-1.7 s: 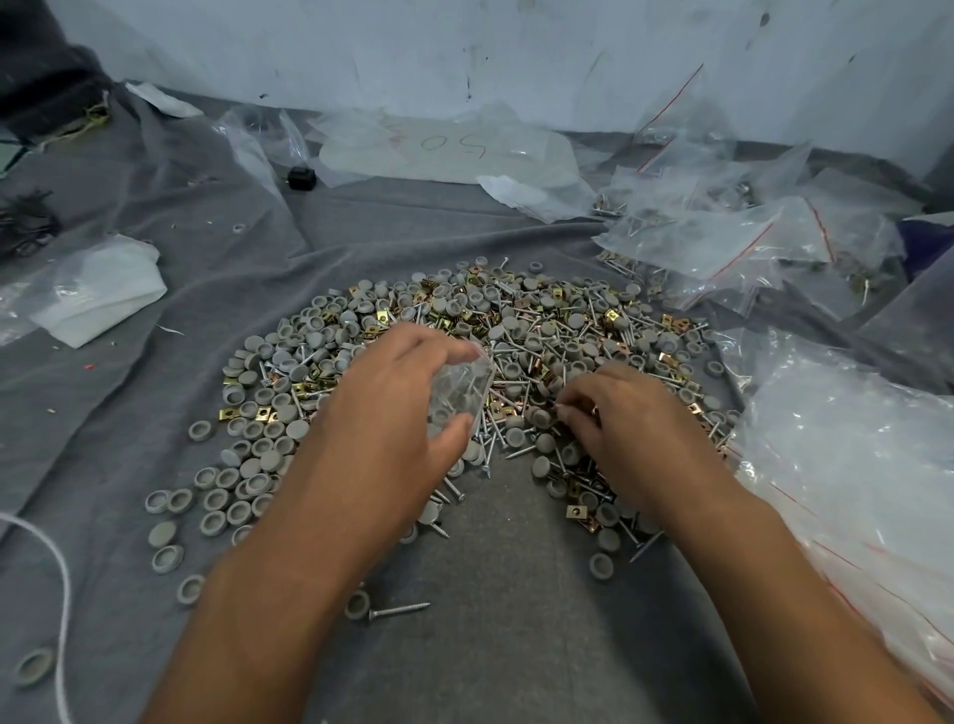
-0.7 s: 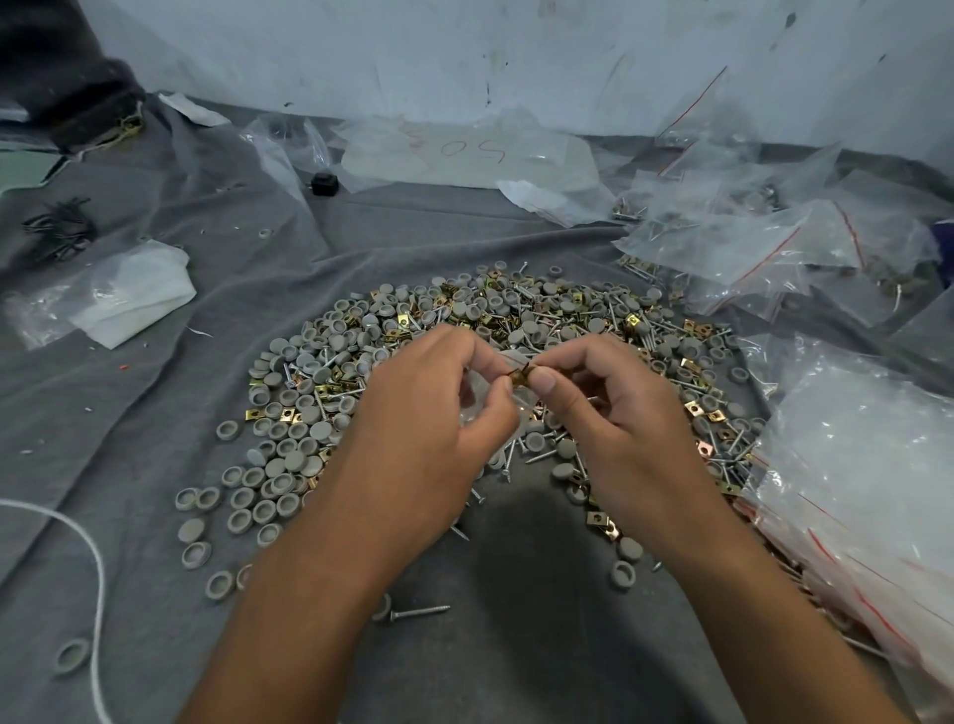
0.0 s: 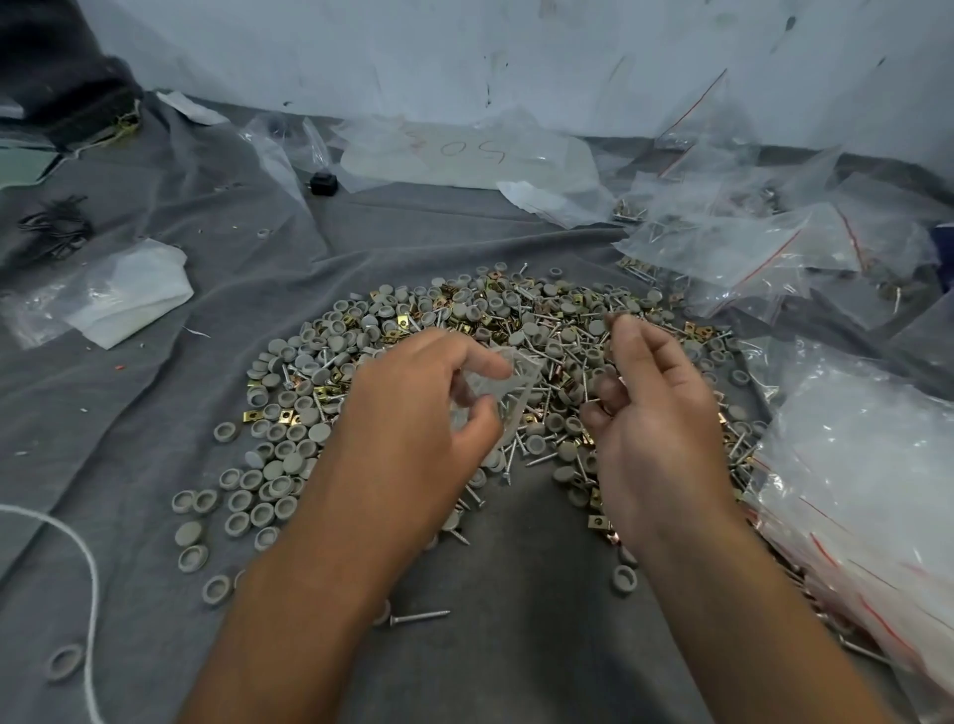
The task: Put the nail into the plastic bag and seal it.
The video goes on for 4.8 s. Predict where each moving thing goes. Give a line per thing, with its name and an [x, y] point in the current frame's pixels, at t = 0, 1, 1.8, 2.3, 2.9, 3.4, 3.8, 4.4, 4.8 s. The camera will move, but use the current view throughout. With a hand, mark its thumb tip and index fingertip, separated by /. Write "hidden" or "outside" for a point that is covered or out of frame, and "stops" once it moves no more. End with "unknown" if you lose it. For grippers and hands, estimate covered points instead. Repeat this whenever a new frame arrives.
small clear zip bag: [504, 388] [501, 389] [501, 391] [510, 397] [493, 370] [486, 382] [503, 392] [557, 365] [563, 416]
left hand: [497, 398]/[516, 375] [538, 419]/[533, 339] [539, 421]/[532, 339] [549, 420]/[543, 354] [505, 354]/[506, 358] [472, 370]/[489, 350] [531, 424]/[540, 361] [520, 342]/[473, 313] [570, 376]/[508, 296]
right hand: [624, 320]/[611, 323] [592, 392]/[597, 382] [590, 409]/[600, 407] [577, 383]/[563, 361] [590, 374]/[613, 343] [588, 397]/[593, 377] [556, 368]/[546, 321] [641, 323]/[610, 338] [605, 348]/[596, 363]

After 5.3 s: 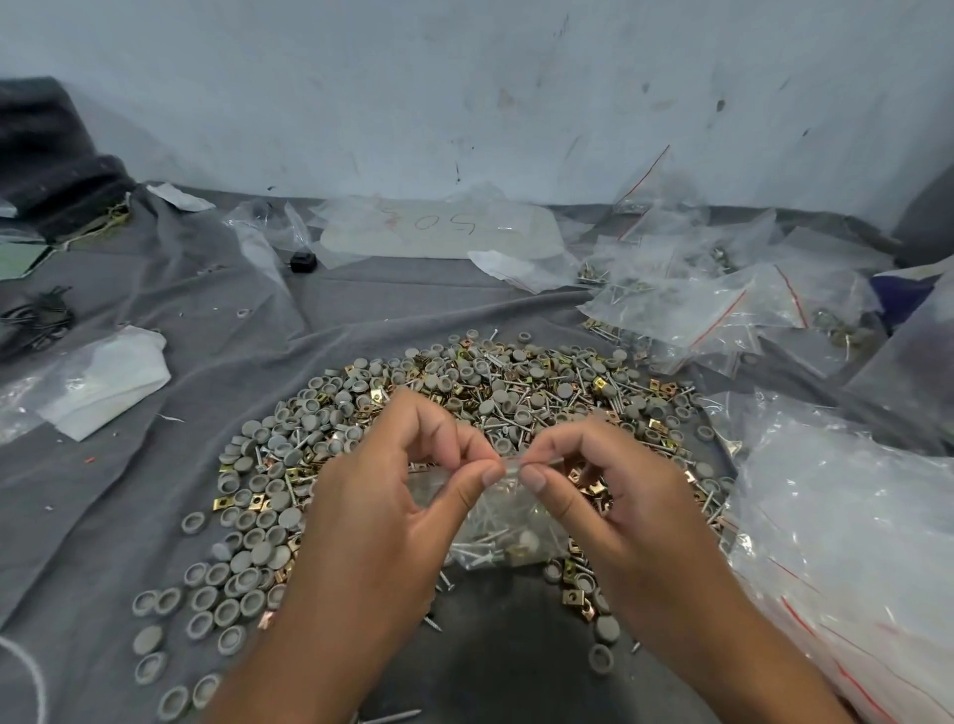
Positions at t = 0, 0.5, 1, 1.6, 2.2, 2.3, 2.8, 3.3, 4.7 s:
small clear zip bag: [499, 519] [499, 520] [490, 496] [503, 490] [504, 522] [500, 518] [515, 527] [536, 277] hidden
left hand: [505, 463]/[468, 465] [506, 456]/[437, 475] [466, 455]/[390, 458] [473, 434]/[367, 457] [494, 472]/[406, 451] [495, 478]/[412, 460] [481, 441]/[453, 454] [415, 398]/[396, 373] [580, 466]/[567, 448]
right hand: [519, 467]/[515, 470] [524, 463]/[512, 470] [525, 457]/[523, 444] [542, 442]/[589, 403] [505, 474]/[542, 398] [518, 478]/[560, 399] [552, 462]/[549, 413] [599, 156]/[614, 143] [651, 357]/[593, 354]

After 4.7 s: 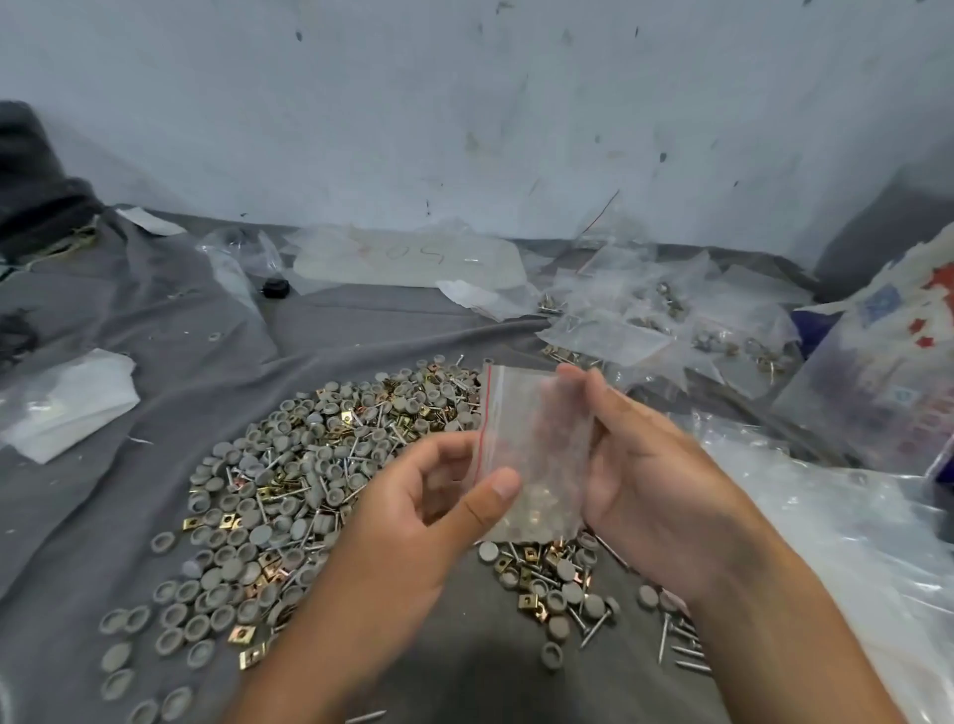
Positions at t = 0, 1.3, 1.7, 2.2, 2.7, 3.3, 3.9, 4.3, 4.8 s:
small clear zip bag: [532, 452] [459, 526] [416, 408] [427, 469] [431, 482] [433, 494] [413, 489] [421, 499] [402, 497]
left hand: [524, 473]/[516, 460] [430, 484]/[451, 521] [378, 446]/[385, 447] [395, 486]/[424, 477] [435, 520]/[438, 463] [463, 521]/[453, 463] [437, 513]/[430, 446] [445, 522]/[434, 453] [427, 514]/[416, 443]
right hand: [586, 382]/[540, 379] [462, 502]/[493, 538] [515, 533]/[520, 521] [473, 551]/[479, 533] [487, 491]/[483, 484] [459, 482]/[462, 473] [464, 504]/[458, 472] [466, 472]/[464, 452] [475, 531]/[468, 520]

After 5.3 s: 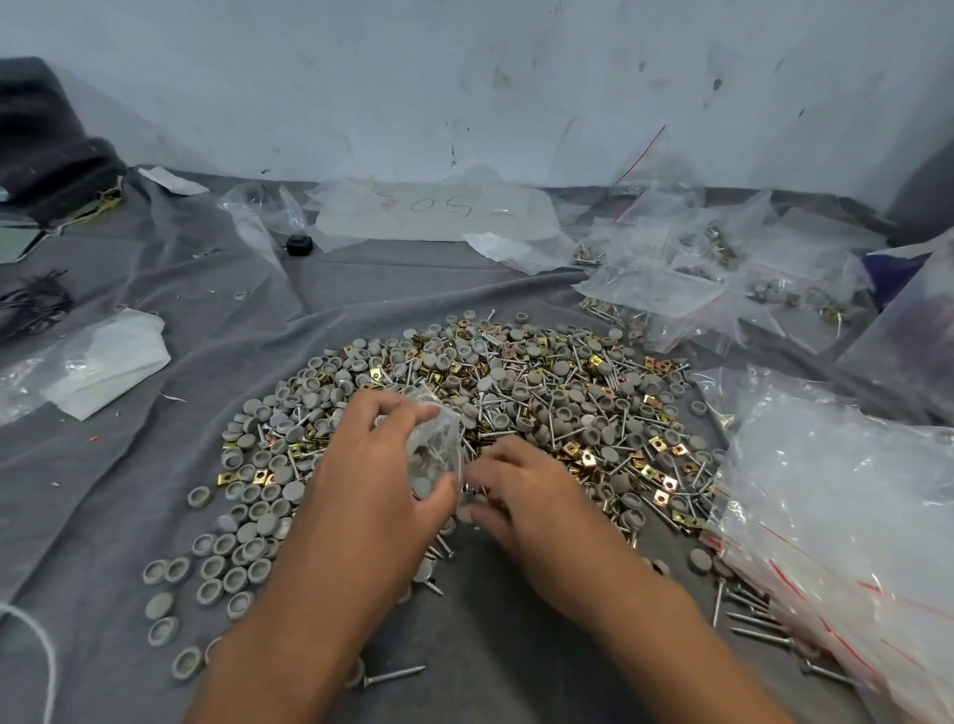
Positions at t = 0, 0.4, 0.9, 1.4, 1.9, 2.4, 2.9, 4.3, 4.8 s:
small clear zip bag: [435, 451] [439, 451] [446, 452] [412, 433] [433, 449] [422, 436] [429, 439] [447, 446] [447, 449]
gray plastic cap: [465, 512] [484, 426] [461, 449] hidden hidden hidden hidden hidden hidden
left hand: [462, 472]/[448, 394] [465, 480]/[448, 407] [470, 485]/[460, 409] [438, 460]/[418, 385] [466, 474]/[449, 408] [445, 465]/[425, 391] [454, 468]/[436, 394] [470, 478]/[453, 399] [473, 478]/[462, 405]
right hand: [457, 499]/[444, 475] [482, 436]/[482, 415] [451, 444]/[476, 434] [461, 505]/[465, 490] [454, 441]/[456, 410] [488, 506]/[491, 484] [497, 503]/[500, 501] [505, 489]/[499, 492] [466, 444]/[465, 410]

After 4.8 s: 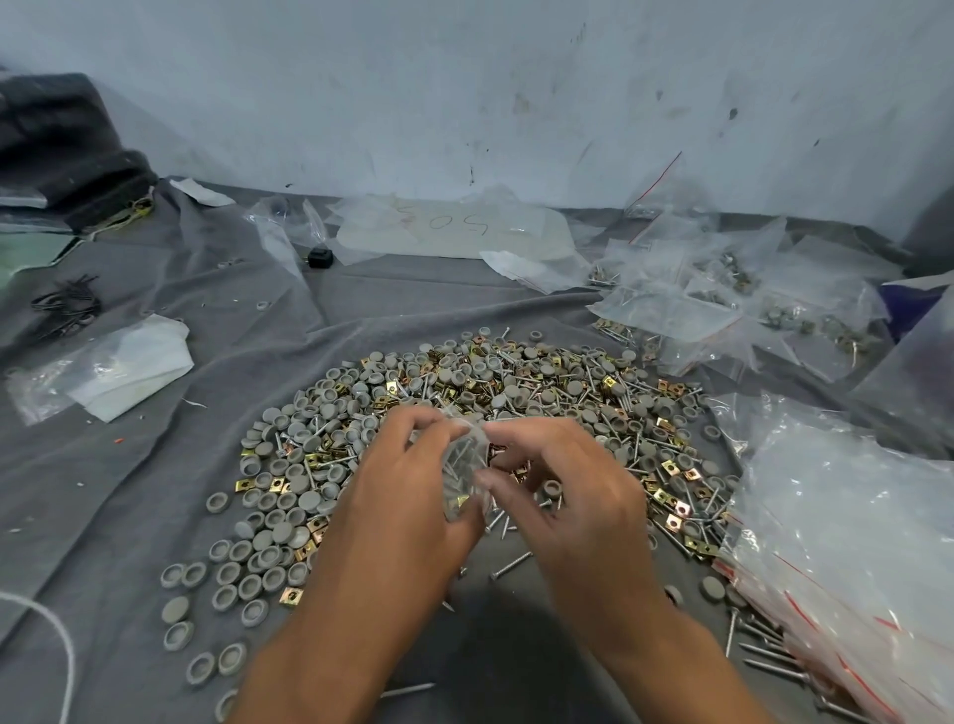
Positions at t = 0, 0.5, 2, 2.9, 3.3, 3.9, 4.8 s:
steel nail: [511, 566] [511, 566] [511, 566] [535, 553] [513, 446] hidden hidden
right hand: [484, 462]/[484, 429] [510, 471]/[512, 479] [541, 432]/[516, 423] [520, 554]/[524, 538] [526, 435]/[523, 422] [501, 479]/[499, 456] [515, 441]/[498, 423]

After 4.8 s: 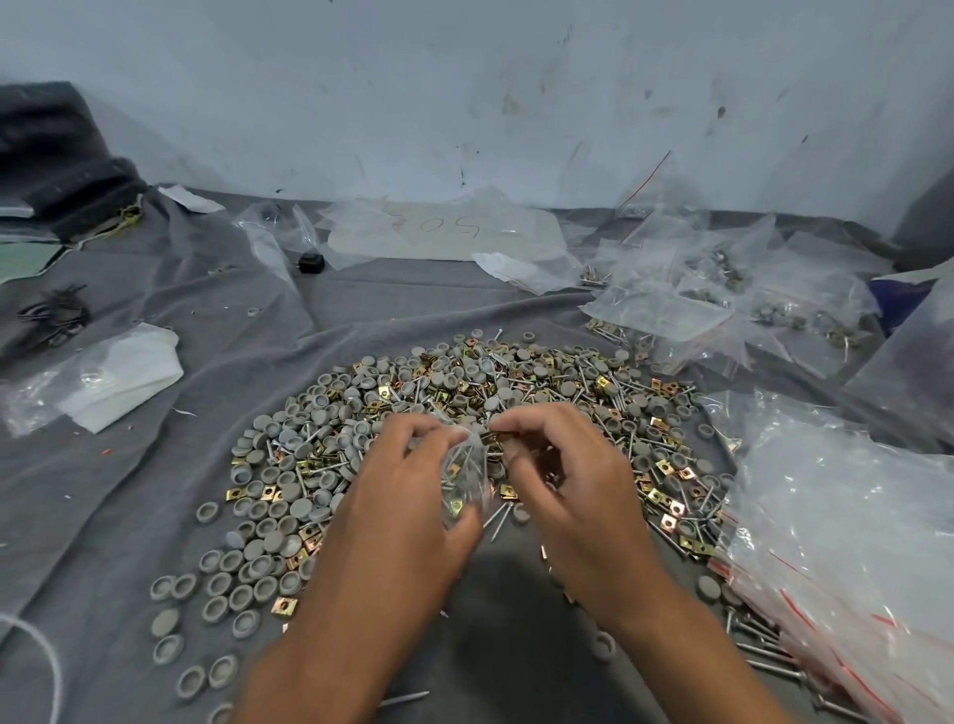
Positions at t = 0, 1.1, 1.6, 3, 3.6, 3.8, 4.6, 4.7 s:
square brass clip: hidden hidden hidden [483, 456] [512, 435] [501, 451] hidden hidden
left hand: [490, 505]/[475, 428] [485, 490]/[483, 442] [470, 486]/[473, 432] [492, 462]/[477, 484] [492, 461]/[488, 481] [508, 466]/[502, 457] [506, 512]/[496, 450] [511, 510]/[500, 447]
right hand: [507, 444]/[489, 426] [492, 455]/[493, 438] [494, 486]/[494, 473] [496, 463]/[484, 439] [521, 435]/[524, 436] [506, 450]/[505, 448] [521, 443]/[522, 436] [512, 451]/[508, 446]

